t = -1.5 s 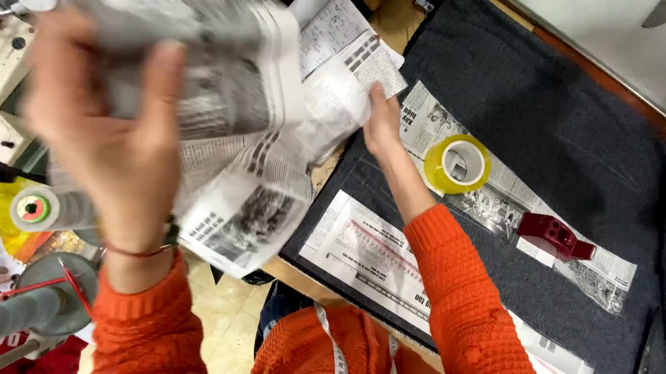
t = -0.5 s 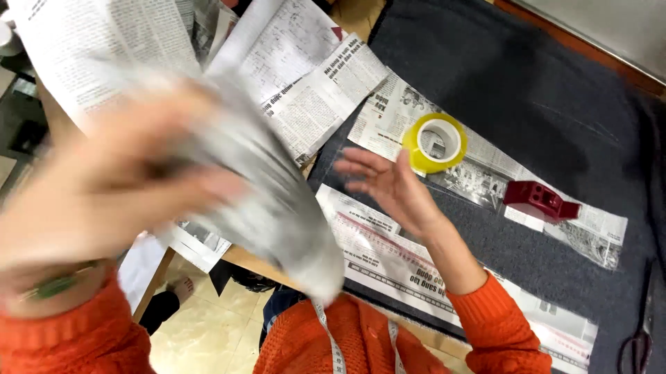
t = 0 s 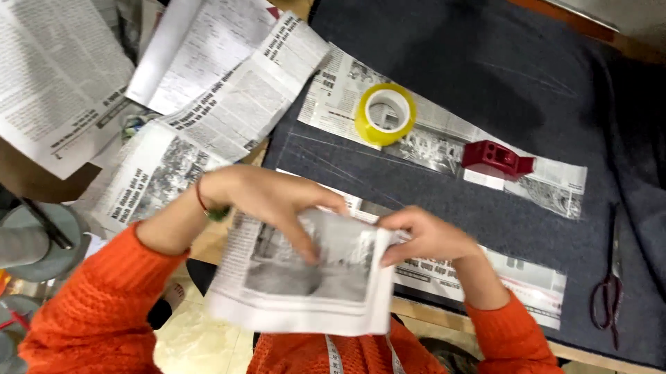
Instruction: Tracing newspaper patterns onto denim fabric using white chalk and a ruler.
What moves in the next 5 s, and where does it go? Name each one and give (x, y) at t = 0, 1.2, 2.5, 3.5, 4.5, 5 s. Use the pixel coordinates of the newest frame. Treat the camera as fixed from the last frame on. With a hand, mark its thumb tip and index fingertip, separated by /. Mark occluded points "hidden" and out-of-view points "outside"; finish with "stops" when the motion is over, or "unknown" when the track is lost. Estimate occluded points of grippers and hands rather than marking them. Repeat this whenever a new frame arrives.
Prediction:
long newspaper pattern with text columns: (307, 270) (495, 10) (465, 23) (461, 21) (464, 17) (471, 8)
left hand: (311, 257)/(334, 244) outside (348, 3)/(358, 1) (352, 14)/outside (359, 5)/outside outside
right hand: (382, 259)/(372, 251) (635, 68)/(651, 66) (574, 84)/(578, 65) (558, 78)/(566, 60) (570, 65)/(580, 62) (570, 66)/(613, 54)

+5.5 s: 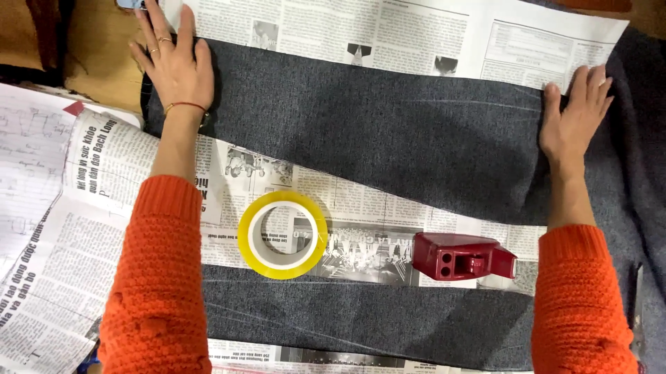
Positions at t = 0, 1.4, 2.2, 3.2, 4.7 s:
long newspaper pattern with text columns: (390, 36) (463, 78) stops
tapered newspaper pattern with group photo: (364, 237) (364, 237) (364, 237) (364, 237) (383, 225)
yellow tape roll: (282, 235) (282, 235) (282, 235) (284, 229) (341, 323)
red tape dispenser: (462, 258) (455, 250) (454, 327) (459, 337) (459, 337)
left hand: (198, 41)/(189, 7) (172, 330)/(147, 325) (249, 297)/(218, 258) (307, 274)/(296, 260) (196, 177)/(189, 176)
right hand: (552, 85)/(585, 66) (447, 284)/(463, 242) (445, 363)/(452, 321) (429, 243)/(434, 223) (453, 213)/(458, 210)

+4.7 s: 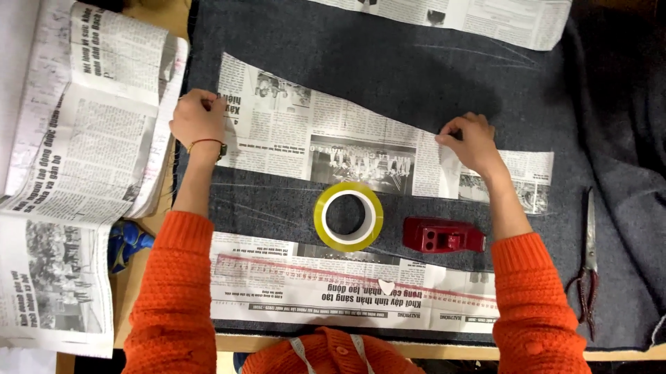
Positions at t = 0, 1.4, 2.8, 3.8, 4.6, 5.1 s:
tapered newspaper pattern with group photo: (380, 154) (377, 145) (376, 142) (370, 143) stops
red tape dispenser: (442, 236) (442, 236) (442, 236) (433, 237) (348, 139) (349, 140)
left hand: (222, 108)/(216, 105) (271, 137)/(247, 109) (285, 151)/(252, 126) (285, 153)/(245, 122) stops
right hand: (438, 139)/(442, 137) (439, 124)/(441, 128) (441, 146)/(454, 122) (432, 269)/(431, 214) (343, 159)/(345, 121) (346, 275)/(346, 224)

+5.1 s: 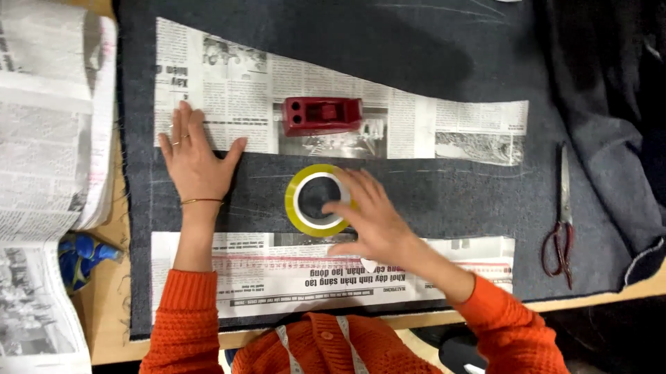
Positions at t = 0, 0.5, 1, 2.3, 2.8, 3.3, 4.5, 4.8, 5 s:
yellow tape roll: (321, 199) (325, 199) (487, 128) (232, 86) stops
red tape dispenser: (322, 115) (322, 115) (322, 115) (322, 115) (322, 114) (413, 120) (496, 131) stops
left hand: (246, 142)/(200, 112) (249, 140)/(202, 112) (250, 138)/(204, 110) (247, 141)/(192, 111) (245, 143)/(191, 110) (249, 143)/(192, 111) (289, 168)/(264, 145) (346, 209)/(328, 188) (360, 241)/(349, 218)
right hand: (325, 261)/(320, 207) (344, 228)/(341, 205) (488, 166)/(502, 149) (252, 121)/(242, 94) (338, 138)/(333, 94) (427, 142)/(430, 109) (525, 167)/(535, 145) (522, 169)/(533, 147) (522, 175)/(535, 153)

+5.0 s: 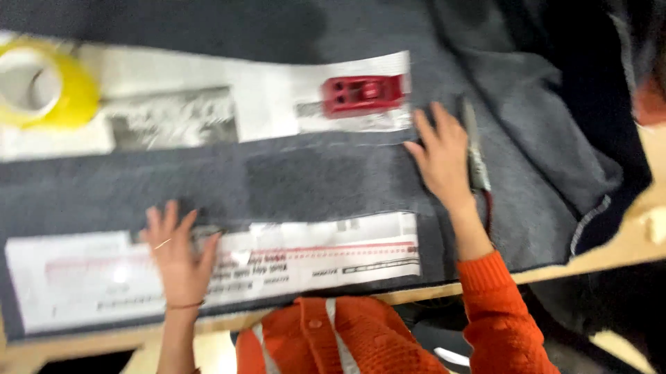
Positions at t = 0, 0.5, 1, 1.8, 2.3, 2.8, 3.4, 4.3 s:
small white tailor's chalk: (240, 257) (243, 256) (232, 258) (347, 186) (397, 127) (400, 129) (405, 131) (390, 133)
left hand: (214, 237)/(195, 215) (221, 278)/(203, 265) (133, 272)/(114, 258) (254, 235)/(246, 207) (398, 180)/(394, 147) (402, 177)/(391, 146) (400, 178)/(391, 146) (390, 183)/(379, 146)
right hand: (407, 143)/(417, 114) (247, 273)/(240, 255) (224, 270)/(227, 260) (347, 190)/(348, 189) (404, 129)/(400, 129) (408, 128)/(404, 129) (408, 130)/(418, 137) (393, 135)/(398, 140)

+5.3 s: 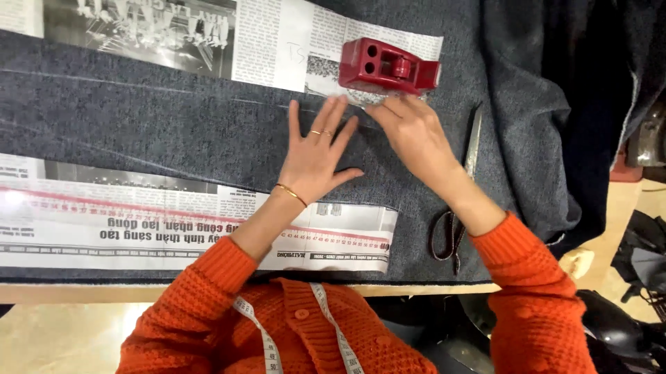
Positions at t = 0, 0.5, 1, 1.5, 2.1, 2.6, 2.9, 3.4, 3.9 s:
small white tailor's chalk: (365, 107) (335, 102) (307, 95) (282, 92) (251, 87) (216, 82) (197, 81) (189, 78) (182, 75)
left hand: (366, 172)/(357, 119) (343, 160)/(327, 106) (317, 151)/(290, 94) (312, 152)/(283, 93) (274, 138)/(234, 77) (239, 131)/(197, 71) (229, 132)/(188, 73) (225, 134)/(189, 74) (215, 130)/(173, 70)
right hand: (376, 113)/(370, 113) (340, 114)/(343, 112) (322, 106)/(314, 100) (344, 104)/(338, 115) (273, 90)/(257, 85) (226, 86)/(220, 79) (212, 85)/(203, 80) (298, 88)/(274, 99) (202, 81)/(187, 77)

